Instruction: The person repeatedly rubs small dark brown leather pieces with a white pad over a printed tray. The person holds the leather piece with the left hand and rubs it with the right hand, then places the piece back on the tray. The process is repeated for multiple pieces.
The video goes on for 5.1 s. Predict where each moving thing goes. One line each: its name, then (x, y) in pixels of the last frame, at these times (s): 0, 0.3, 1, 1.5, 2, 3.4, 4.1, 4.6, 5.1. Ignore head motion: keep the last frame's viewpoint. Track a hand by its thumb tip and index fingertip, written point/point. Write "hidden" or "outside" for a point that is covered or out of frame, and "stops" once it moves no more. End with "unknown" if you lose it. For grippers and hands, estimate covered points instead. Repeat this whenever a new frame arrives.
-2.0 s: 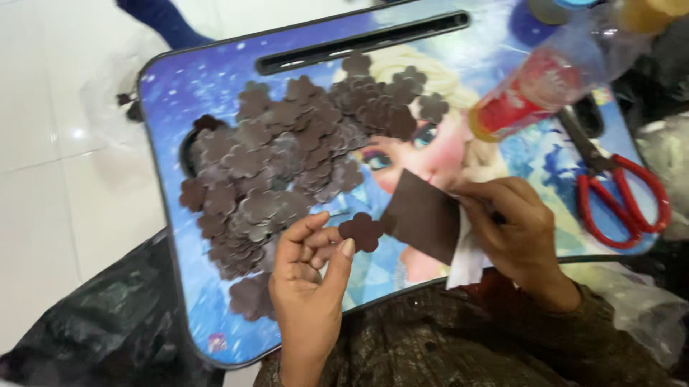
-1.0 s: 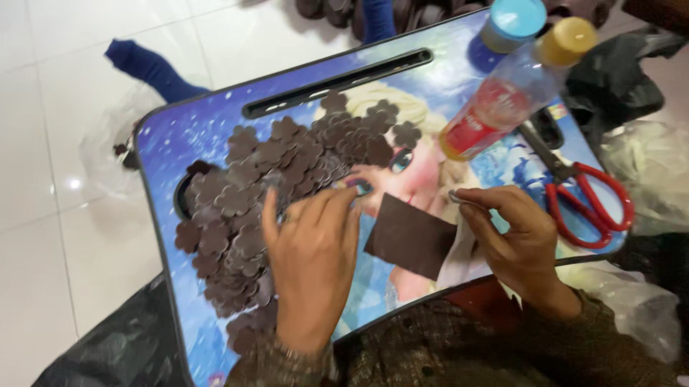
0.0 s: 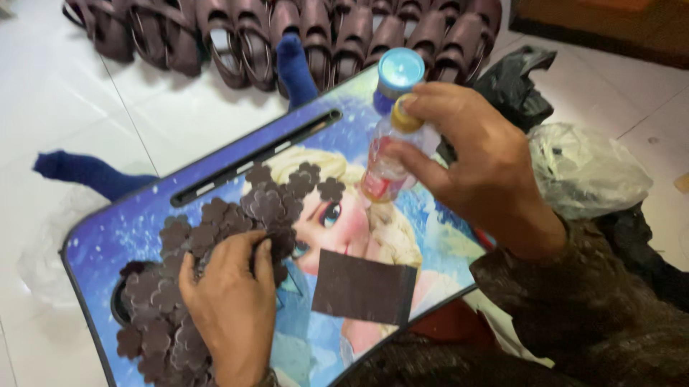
plastic bottle with red label and yellow cap: (392, 154) (432, 150) (420, 145) (416, 141) stops
white cloth pad: (428, 145) (481, 154) (460, 138) (403, 239) (349, 286) (361, 276) (361, 299) (397, 291) (381, 262)
brown leather flower cutout: (278, 243) (272, 269) (350, 286) (357, 288) (355, 293) (358, 286) stops
left hand: (264, 244)/(259, 237) (260, 276)/(250, 270) (351, 291)/(344, 276) (357, 317)/(345, 297) (364, 317)/(356, 304) (366, 314)/(356, 300) (365, 319)/(354, 300) (362, 314)/(352, 299) (369, 318)/(356, 295)
right hand: (397, 152)/(417, 114) (525, 90)/(518, 87) (479, 141)/(485, 111) (411, 259)/(393, 241) (367, 299)/(345, 287) (385, 285)/(365, 270) (380, 305)/(368, 290) (400, 293)/(392, 282) (388, 268)/(379, 256)

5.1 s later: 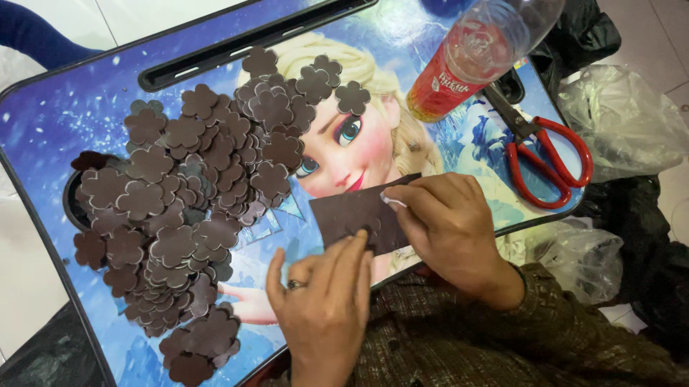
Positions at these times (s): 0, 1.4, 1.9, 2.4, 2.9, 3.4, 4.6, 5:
white cloth pad: (391, 200) (374, 238) (379, 209) (407, 213) (416, 213) (356, 225) (379, 205) (381, 209)
left hand: (369, 258)/(360, 233) (356, 238)/(348, 221) (359, 236)/(332, 209) (358, 238)/(350, 221) (379, 262)/(367, 240) (378, 260)/(365, 238) (380, 260)/(367, 235) (380, 260)/(365, 232)
right hand: (397, 208)/(391, 193) (379, 240)/(374, 227) (382, 211)/(377, 202) (399, 202)/(394, 191) (409, 192)/(406, 176) (375, 237)/(360, 220) (389, 210)/(383, 203) (392, 215)/(385, 207)

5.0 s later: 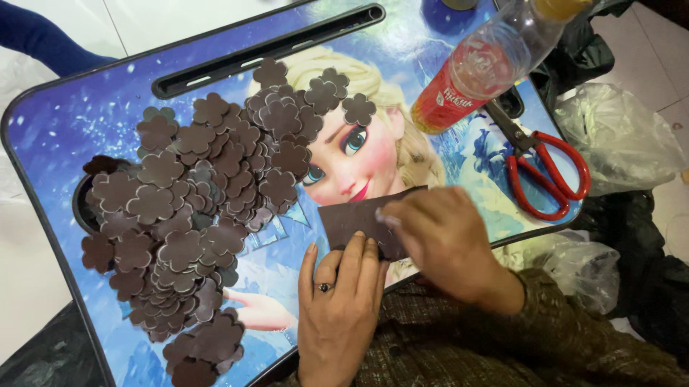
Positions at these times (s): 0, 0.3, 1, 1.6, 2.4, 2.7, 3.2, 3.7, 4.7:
white cloth pad: (383, 217) (383, 227) (398, 228) (378, 244) (375, 247) (365, 238) (384, 243) (399, 222) (421, 214)
left hand: (381, 269)/(368, 240) (379, 269)/(367, 240) (380, 268)/(366, 240) (377, 266)/(352, 222) (380, 268)/(338, 212) (378, 269)/(338, 210) (381, 266)/(346, 215) (373, 257)/(327, 210) (377, 240)/(365, 214)
right hand: (394, 224)/(388, 215) (401, 235)/(389, 221) (413, 239)/(402, 224) (394, 259)/(381, 241) (391, 261)/(381, 250) (382, 258)/(371, 242) (398, 254)/(384, 242) (407, 230)/(402, 219) (418, 195)/(415, 185)

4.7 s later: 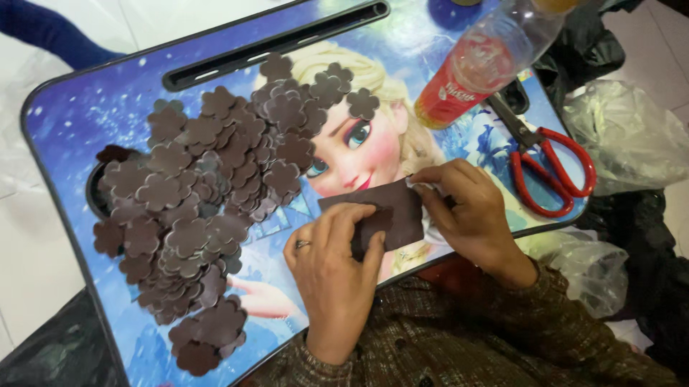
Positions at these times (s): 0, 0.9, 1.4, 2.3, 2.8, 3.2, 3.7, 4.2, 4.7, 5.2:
plastic bottle with red label and yellow cap: (489, 62) (489, 62) (489, 62) (496, 64) (443, 132) (472, 81) (471, 75) stops
white cloth pad: (424, 210) (437, 191) (596, 71) (586, 48) (500, 142) (574, 47) (445, 189) (363, 210) (373, 208) (374, 215)
brown leather flower cutout: (374, 220) (233, 314) hidden hidden hidden hidden hidden hidden hidden hidden
brown leather flower cutout: (281, 178) (281, 178) (281, 178) (278, 188) (284, 187) (365, 219) stops
left hand: (380, 234)/(368, 208) (239, 293)/(220, 274) (301, 188)/(278, 158) (298, 199)/(257, 169) (298, 203)/(260, 175) (374, 248)/(340, 201) (381, 264)/(365, 237) (383, 259)/(361, 229) stops
right hand: (421, 191)/(418, 180) (432, 179)/(432, 168) (597, 68)/(603, 55) (571, 15)/outside (552, 82)/(539, 79) (545, 73)/(573, 36) (474, 217)/(447, 181) (390, 228)/(363, 208) (397, 226)/(370, 206) (400, 235)/(376, 213)

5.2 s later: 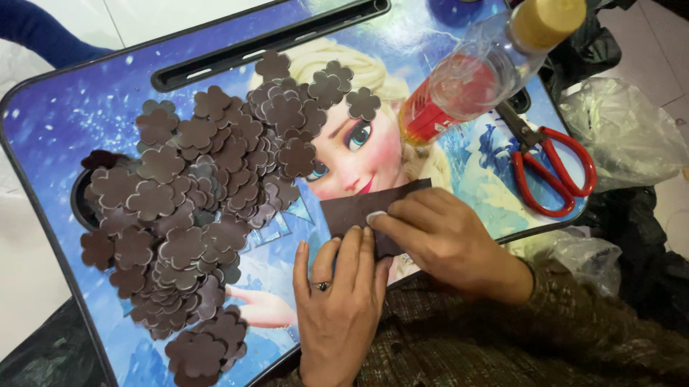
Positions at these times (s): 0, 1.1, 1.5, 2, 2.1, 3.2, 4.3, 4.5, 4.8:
white cloth pad: (375, 217) (379, 222) (381, 220) (409, 222) (417, 236) (387, 246) (384, 234) (400, 236) (420, 245)
brown leather flower cutout: (369, 223) (366, 220) (367, 221) (376, 229) (380, 232) (378, 228) stops
left hand: (385, 262)/(362, 232) (382, 261)/(363, 230) (384, 261)/(363, 231) (388, 261)/(369, 226) (394, 269)/(370, 224) (359, 235)/(366, 215) (365, 238)/(366, 218) (376, 239)/(366, 218) (377, 240)/(364, 217)
right hand: (401, 236)/(377, 215) (385, 224)/(384, 213) (387, 223)/(382, 208) (399, 197)/(400, 189) (408, 213)/(408, 202) (404, 263)/(390, 248) (402, 246)/(391, 231) (405, 244)/(399, 232) (412, 213)/(407, 200)

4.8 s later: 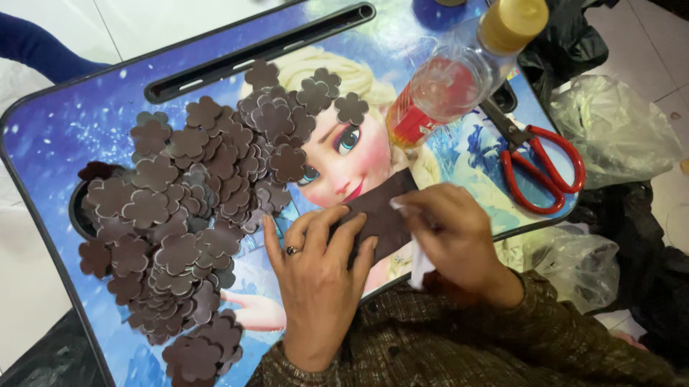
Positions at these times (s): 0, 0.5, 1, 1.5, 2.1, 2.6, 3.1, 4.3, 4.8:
white cloth pad: (415, 245) (418, 244) (366, 240) (361, 234) (392, 246) (374, 232) (399, 244) (420, 234) (424, 235)
brown leather flower cutout: (368, 228) (370, 238) (367, 242) (367, 242) (366, 239) (367, 238) (369, 238) (381, 234) (362, 240)
left hand: (371, 242)/(358, 219) (383, 274)/(371, 245) (377, 277)/(361, 255) (377, 274)/(363, 255) (373, 276)/(366, 255) (368, 275)/(366, 252) (371, 273)/(365, 252) (385, 252)/(383, 230) (351, 253)/(332, 242)
right hand: (407, 214)/(401, 201) (413, 211)/(409, 199) (384, 249)/(374, 235) (380, 250)/(366, 230) (386, 225)/(376, 213) (394, 243)/(379, 227) (412, 261)/(398, 245) (419, 236)/(414, 227) (418, 237)/(414, 227)

